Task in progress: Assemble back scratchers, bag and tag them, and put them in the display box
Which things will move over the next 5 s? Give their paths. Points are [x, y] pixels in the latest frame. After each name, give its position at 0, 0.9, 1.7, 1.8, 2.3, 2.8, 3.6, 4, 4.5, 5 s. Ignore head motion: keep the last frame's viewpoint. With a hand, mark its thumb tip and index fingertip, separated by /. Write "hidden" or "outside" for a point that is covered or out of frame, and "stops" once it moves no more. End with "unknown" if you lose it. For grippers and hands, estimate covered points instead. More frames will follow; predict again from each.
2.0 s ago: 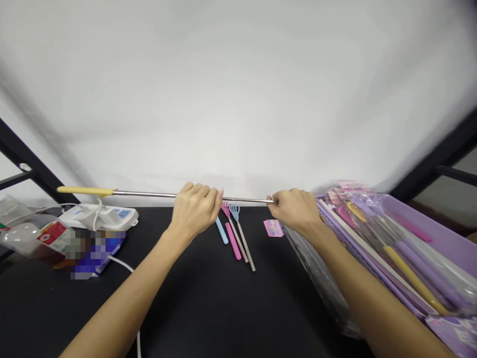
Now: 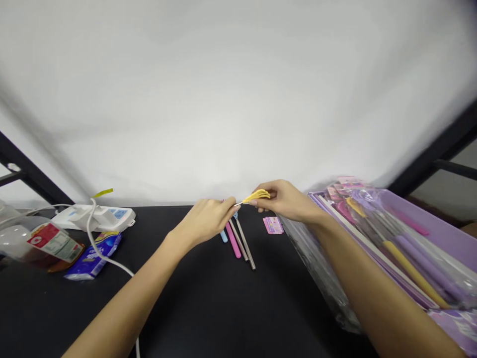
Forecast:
yellow telescopic back scratcher: [230, 208] [235, 219] [235, 224] [232, 223] [223, 217] [221, 219] [225, 212] [225, 212] [242, 198] [247, 198]
clear plastic bag: [316, 264] [317, 262] [269, 176] [265, 178] [276, 170] [269, 165] [276, 174] [275, 177] [284, 175] [273, 173]
left hand: [237, 209]/[231, 213] [244, 220]/[234, 231] [249, 224]/[241, 237] [246, 223]/[234, 236] [235, 216]/[218, 228] [232, 219]/[220, 230] [237, 212]/[228, 214] [239, 207]/[233, 208] [232, 212]/[233, 194] [240, 213]/[243, 201]
right hand: [251, 204]/[252, 206] [306, 224]/[297, 218] [278, 165]/[283, 170] [271, 172]/[271, 173] [265, 178]/[266, 186] [258, 180]/[260, 190] [253, 187]/[252, 191] [248, 191]/[246, 194] [260, 180]/[260, 182] [247, 190]/[243, 192]

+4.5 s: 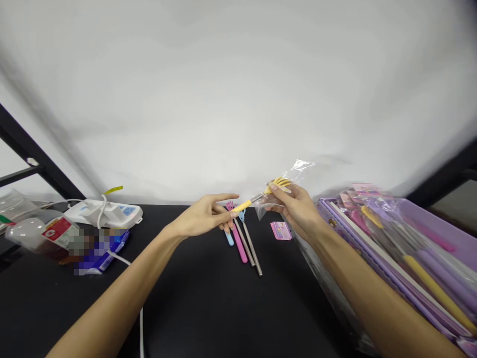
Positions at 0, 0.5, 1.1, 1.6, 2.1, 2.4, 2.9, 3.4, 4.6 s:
yellow telescopic back scratcher: [251, 201] [256, 202] [267, 196] [273, 195] [278, 195] [280, 195] [265, 206] [260, 243] [261, 289]
clear plastic bag: [297, 179] [285, 177] [298, 178] [290, 189] [283, 192] [282, 193] [270, 200] [259, 243] [259, 289]
left hand: [241, 215]/[241, 197] [249, 216]/[251, 204] [249, 219]/[246, 205] [245, 212]/[243, 206] [239, 213]/[243, 195] [241, 229]/[251, 199] [252, 232]/[244, 209] [244, 203]/[244, 191] [256, 232]/[252, 222]
right hand: [270, 183]/[270, 186] [256, 193]/[252, 195] [260, 193]/[257, 193] [268, 187]/[263, 190] [269, 187]/[269, 192] [272, 187]/[270, 190] [256, 202]/[250, 198] [249, 216]/[245, 218] [287, 238]/[283, 224]

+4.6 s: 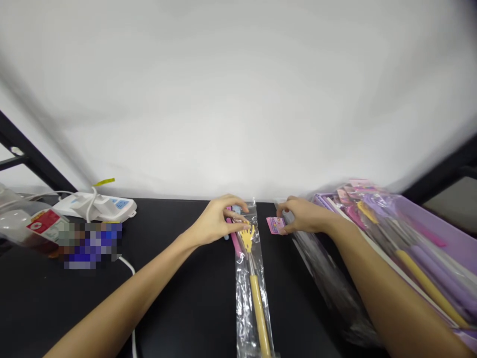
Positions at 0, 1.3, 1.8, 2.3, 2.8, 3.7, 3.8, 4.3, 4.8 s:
yellow telescopic back scratcher: [254, 283] [251, 293] [250, 293] [242, 291] [235, 289] [237, 282] [239, 281] [245, 280] [245, 276]
clear plastic bag: [252, 283] [248, 285] [247, 285] [239, 283] [232, 284] [233, 279] [233, 278] [241, 277] [241, 274]
pink paper tag: [276, 225] [257, 200] [251, 200] [256, 198] [257, 200] [246, 203] [246, 204] [248, 203] [245, 197]
left hand: [251, 226]/[247, 217] [255, 240]/[257, 198] [255, 240]/[252, 194] [253, 237]/[249, 194] [251, 232]/[249, 190] [250, 224]/[242, 187] [250, 223]/[242, 186] [251, 222]/[241, 189] [249, 217]/[237, 193]
right hand: [282, 233]/[279, 219] [260, 191]/[259, 191] [258, 199]/[247, 189] [263, 198]/[250, 184] [267, 197]/[251, 188] [257, 207]/[252, 205] [256, 206]/[251, 205] [253, 201]/[261, 193] [252, 205]/[254, 185]

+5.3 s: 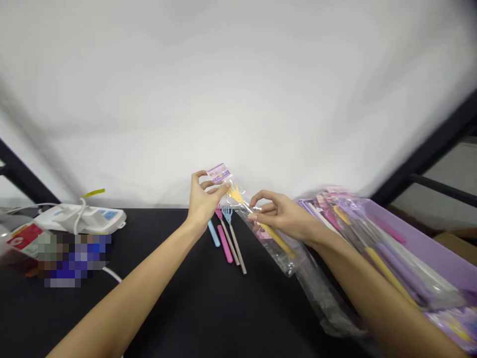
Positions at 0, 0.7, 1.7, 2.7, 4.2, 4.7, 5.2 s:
yellow telescopic back scratcher: [261, 222] [376, 250] [364, 246] stops
clear plastic bag: [257, 221] [374, 248] [359, 240] stops
pink paper tag: [218, 174] [329, 198] [315, 195] stops
light blue handle grip: [214, 234] [214, 234] [199, 234] [220, 236] [221, 212] [209, 207] [220, 208]
blue claw on telescopic metal rod: [235, 240] [235, 240] [236, 242] [260, 192] [267, 184] [252, 206] [257, 208]
left hand: [229, 183]/[209, 173] [343, 245]/[349, 241] [202, 234]/[206, 222] [232, 237]/[235, 238] [237, 209]/[239, 220] [221, 211]/[222, 212] [230, 211]/[226, 210]
right hand: [248, 217]/[252, 210] [359, 232]/[363, 235] [239, 237]/[241, 230] [256, 183]/[257, 186] [266, 180]/[260, 190] [276, 172]/[258, 195] [264, 188]/[281, 204]

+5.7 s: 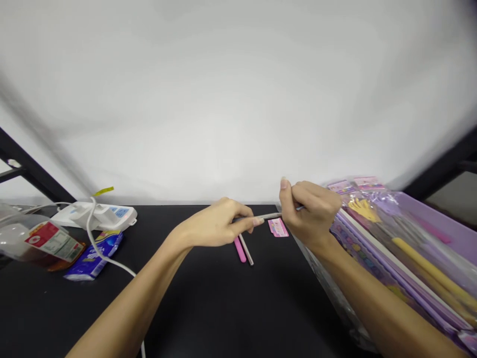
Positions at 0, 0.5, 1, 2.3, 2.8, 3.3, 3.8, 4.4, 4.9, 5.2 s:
light blue handle grip: [242, 221] [229, 205] [187, 195] [121, 173] [47, 171] [40, 172] [59, 184] [172, 188] [206, 203] [215, 212]
blue claw on telescopic metal rod: [282, 214] [267, 202] [256, 201] [238, 191] [217, 190] [212, 188] [214, 199] [254, 196] [261, 203] [251, 211]
left hand: [261, 220]/[247, 238] [244, 208]/[244, 205] [216, 200]/[220, 200] [194, 176]/[193, 178] [215, 189]/[212, 194] [188, 176]/[186, 184] [220, 195]/[219, 203] [193, 184]/[192, 188] [209, 198]/[210, 203] [223, 211]/[229, 213]
right hand: [282, 184]/[301, 213] [263, 189]/[269, 200] [273, 209]/[277, 218] [264, 193]/[276, 209] [270, 195]/[282, 211] [282, 191]/[292, 200] [263, 205]/[270, 211] [287, 201]/[288, 204] [274, 203]/[275, 206] [255, 209]/[258, 215]

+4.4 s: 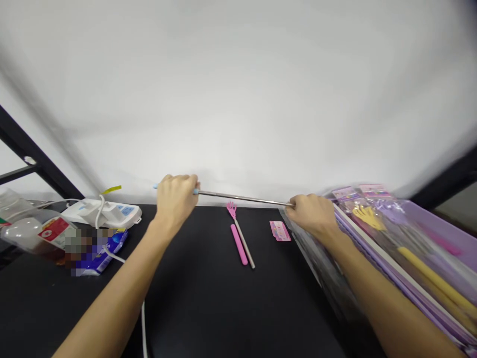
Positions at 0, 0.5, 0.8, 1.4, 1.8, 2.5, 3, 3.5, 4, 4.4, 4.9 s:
light blue handle grip: [177, 189] [210, 204] [218, 214] [146, 193] [96, 176] [59, 177] [153, 190] [231, 206] [146, 187] [60, 163] [66, 179]
blue claw on telescopic metal rod: [257, 200] [264, 207] [254, 214] [247, 201] [227, 191] [215, 192] [243, 200] [261, 210] [244, 201] [213, 187] [214, 192]
left hand: [198, 186]/[197, 190] [212, 200]/[214, 205] [226, 213]/[232, 215] [206, 193]/[205, 195] [195, 183]/[194, 185] [199, 185]/[200, 189] [217, 196]/[220, 202] [226, 206]/[230, 212] [197, 192]/[203, 194] [182, 175]/[180, 179] [200, 185]/[199, 190]
right hand: [290, 206]/[291, 209] [277, 207]/[278, 211] [258, 212]/[260, 219] [270, 197]/[285, 210] [277, 194]/[293, 209] [284, 193]/[289, 202] [268, 199]/[274, 205] [261, 209]/[264, 215] [266, 198]/[281, 211] [278, 191]/[290, 206] [280, 191]/[290, 203]

